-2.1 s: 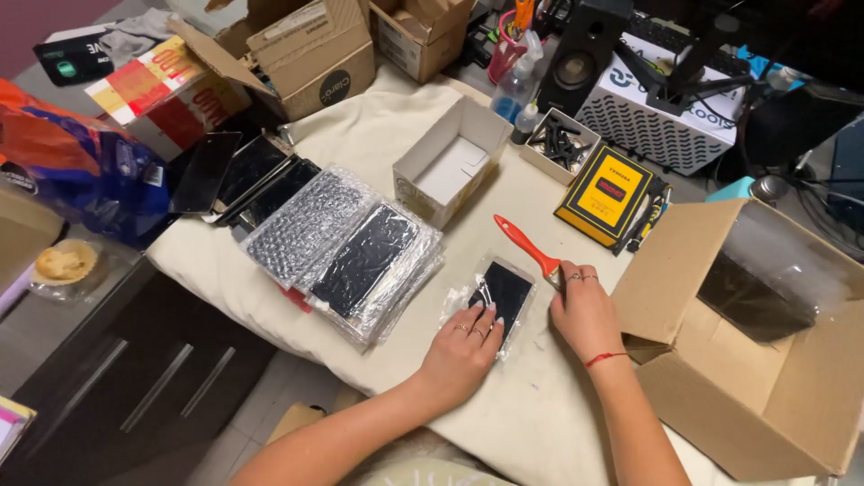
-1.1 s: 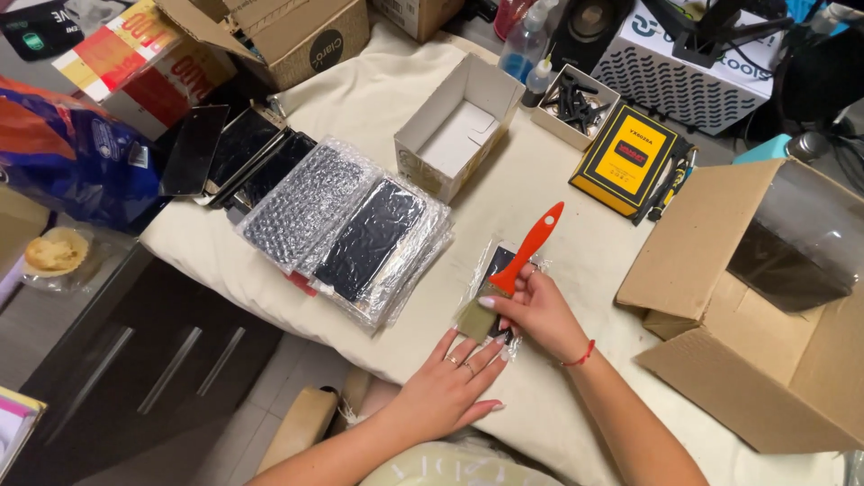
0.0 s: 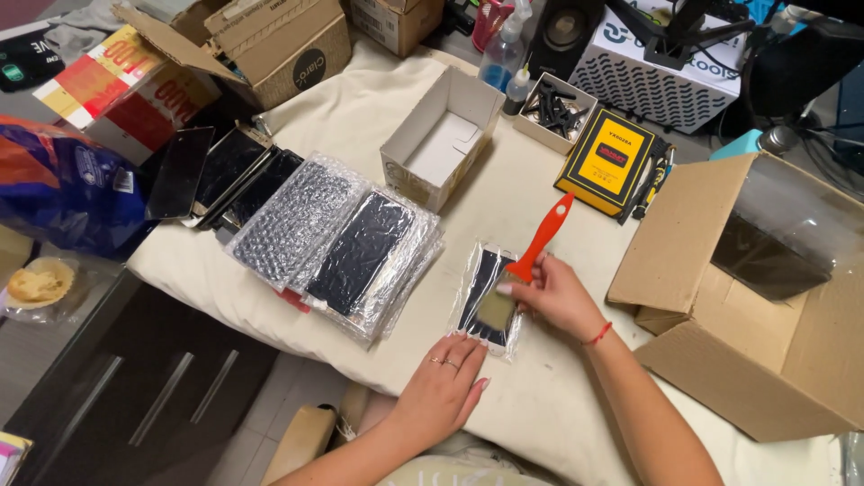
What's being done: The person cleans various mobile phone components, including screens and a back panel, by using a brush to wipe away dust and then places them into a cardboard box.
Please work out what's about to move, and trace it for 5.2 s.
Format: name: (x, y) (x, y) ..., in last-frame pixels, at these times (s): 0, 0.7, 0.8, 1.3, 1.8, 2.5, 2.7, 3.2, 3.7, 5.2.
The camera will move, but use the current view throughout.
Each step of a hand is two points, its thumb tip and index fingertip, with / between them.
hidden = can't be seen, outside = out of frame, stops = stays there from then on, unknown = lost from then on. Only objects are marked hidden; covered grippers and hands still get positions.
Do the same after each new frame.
orange-handled paintbrush: (527, 262) (540, 296) (553, 273) (599, 202) (604, 207) (599, 213) (599, 214) (614, 217) (526, 315) (581, 221)
blue-backed phone screen in clear sleeve: (489, 297) (489, 297) (489, 297) (489, 297) (497, 269) (470, 252) (496, 303) (508, 316) (498, 310) (505, 310)
left hand: (489, 382)/(486, 345) (490, 379)/(489, 339) (490, 379)/(488, 342) (492, 374)/(489, 335) (484, 341)/(527, 302) (457, 284)/(453, 277) (480, 318)/(459, 302) (497, 307)/(472, 304) (473, 360)/(475, 345) (494, 395)/(496, 357)
right hand: (499, 286)/(511, 275) (512, 329)/(516, 314) (525, 299)/(536, 290) (571, 215)/(578, 214) (575, 215)/(579, 217) (569, 222)/(577, 222) (570, 222)/(578, 222) (575, 224)/(586, 222) (500, 352)/(500, 332) (543, 230)/(555, 238)

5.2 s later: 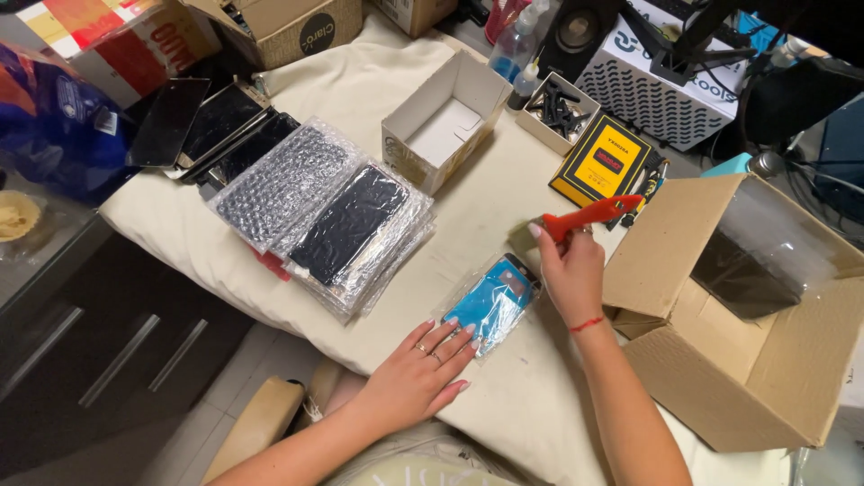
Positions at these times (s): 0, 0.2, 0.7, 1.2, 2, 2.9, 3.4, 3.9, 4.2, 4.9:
orange-handled paintbrush: (572, 221) (528, 289) (579, 211) (538, 211) (550, 217) stops
blue-backed phone screen in clear sleeve: (489, 305) (489, 305) (489, 305) (489, 305) (501, 399) (762, 283) (741, 284) (751, 280) stops
left hand: (468, 385)/(474, 348) (468, 383)/(474, 350) (468, 382)/(474, 349) (470, 380)/(476, 346) (450, 399)/(465, 393) (698, 261)/(698, 270) (699, 244)/(706, 249) (705, 236)/(706, 241) (710, 232)/(722, 233) (707, 219)/(748, 209)
right hand: (534, 227)/(544, 237) (497, 310)/(511, 303) (566, 234)/(577, 230) (524, 247)/(535, 238) (518, 427)/(528, 408) (749, 321)/(758, 316) (745, 305)/(756, 298) (772, 303)/(771, 300) (745, 302)/(763, 292) (768, 302)/(803, 291)

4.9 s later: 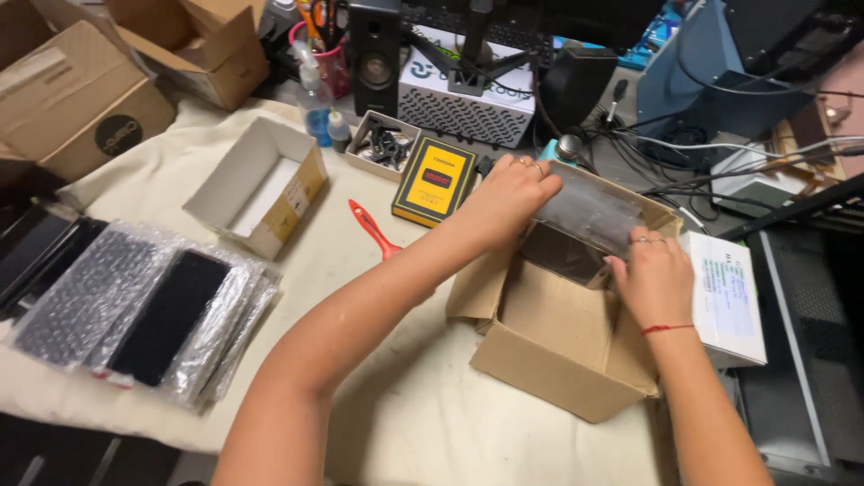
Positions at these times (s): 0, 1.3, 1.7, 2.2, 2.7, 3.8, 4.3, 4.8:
orange-handled paintbrush: (381, 239) (381, 239) (381, 239) (381, 239) (390, 244) (348, 319) (410, 250) (398, 313)
black phone screen with grey back in clear sleeve: (169, 316) (156, 326) (243, 348) (336, 321) (333, 331) stops
left hand: (529, 208)/(549, 192) (185, 372)/(189, 359) (256, 409)/(263, 392) (360, 365)/(367, 363) (345, 420)/(337, 392) (346, 439)/(316, 375) (340, 429)/(330, 387) (337, 425)/(332, 388)
right hand: (612, 264)/(633, 247) (364, 367)/(372, 371) (322, 315)/(320, 309) (382, 301)/(394, 288) (404, 269)/(420, 247) (351, 322)/(372, 335) (400, 257)/(418, 265) (391, 322)/(409, 341)

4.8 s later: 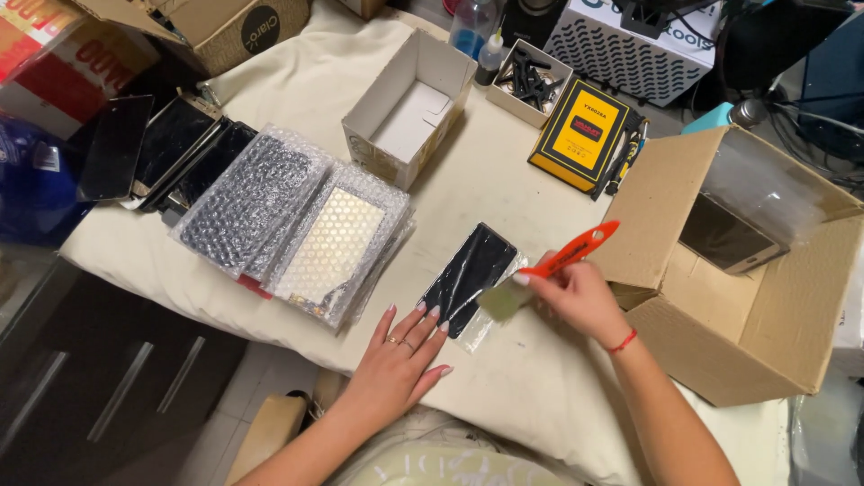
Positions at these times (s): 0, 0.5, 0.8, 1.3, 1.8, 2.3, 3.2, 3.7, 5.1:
orange-handled paintbrush: (547, 270) (609, 245) (649, 284) (663, 303) (659, 307) (520, 304) (492, 285) (541, 234) (506, 192)
black phone screen with grey back in clear sleeve: (468, 278) (468, 278) (464, 268) (469, 243) (483, 287) (471, 283) (461, 284) (461, 284) (452, 308)
left hand: (450, 367)/(446, 332) (430, 354)/(486, 321) (443, 342)/(495, 312) (451, 311)/(467, 282) (457, 294)/(444, 251) (445, 344)/(450, 330) (448, 375)/(459, 348) stops
right hand: (517, 277)/(528, 298) (571, 239)/(579, 255) (599, 274)/(608, 280) (614, 291)/(622, 297) (611, 297)/(617, 301) (489, 313)/(497, 326) (465, 287)/(472, 308) (511, 230)/(519, 249) (458, 272)/(455, 284)

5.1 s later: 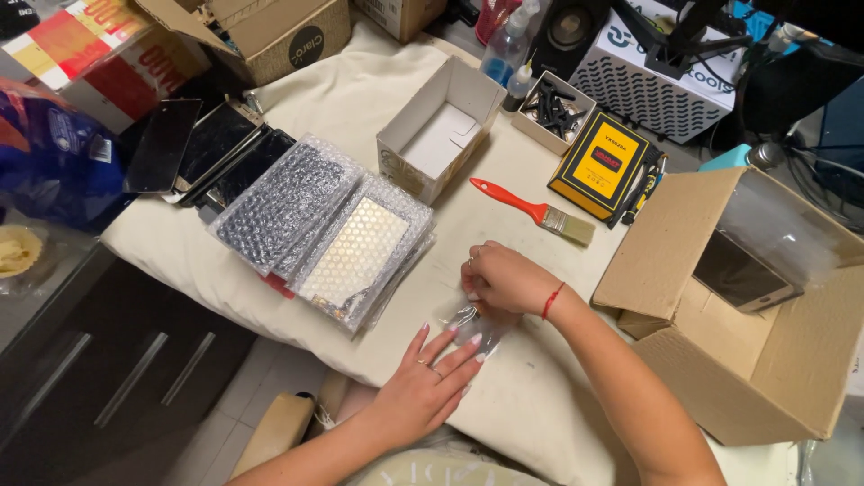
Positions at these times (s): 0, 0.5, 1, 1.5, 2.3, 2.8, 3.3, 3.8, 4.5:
black phone screen with grey back in clear sleeve: (475, 319) (506, 313) (590, 303) (725, 282) (712, 266) (740, 281) stops
phone panel in bubble wrap: (358, 252) (358, 252) (358, 252) (358, 252) (358, 252) (358, 252) (364, 250) (369, 259) (492, 308)
left hand: (463, 389)/(478, 363) (480, 361)/(477, 349) (595, 393)/(597, 393) (548, 360)/(553, 354) (545, 354)/(549, 346) (415, 322)/(414, 294) (353, 325)/(349, 278) (342, 307)/(335, 287) (473, 349)/(463, 368)
right hand: (480, 285)/(476, 297) (514, 327)/(509, 320) (589, 354)/(590, 337) (752, 298)/(750, 287) (707, 288)/(748, 253) (717, 277)/(741, 269) (533, 315)/(532, 313) (462, 310)/(459, 316) (545, 241)/(544, 230)

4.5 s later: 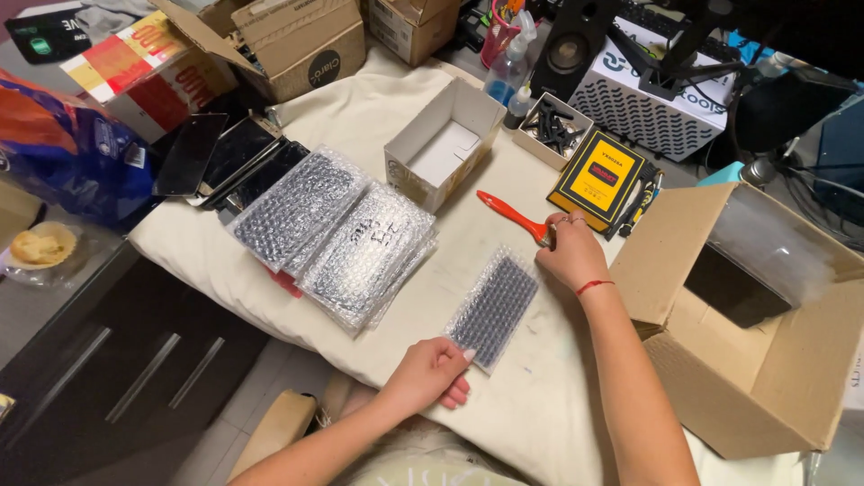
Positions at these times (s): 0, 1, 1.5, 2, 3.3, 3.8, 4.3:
orange-handled paintbrush: (532, 228) (546, 236) (513, 328) (566, 271) (538, 301) (491, 327) (518, 250)
phone panel in bubble wrap: (491, 309) (488, 283) stops
left hand: (474, 352)/(463, 372) (471, 403)/(478, 362) (471, 397)/(464, 336) (470, 394)/(466, 342) (471, 391)/(468, 346) (467, 387)/(473, 356) (464, 389)/(470, 360)
right hand: (547, 252)/(547, 241) (519, 245)/(522, 233) (485, 347)/(478, 338) (536, 267)/(537, 255) (510, 312)/(505, 305) (467, 334)/(461, 321) (497, 252)/(497, 243)

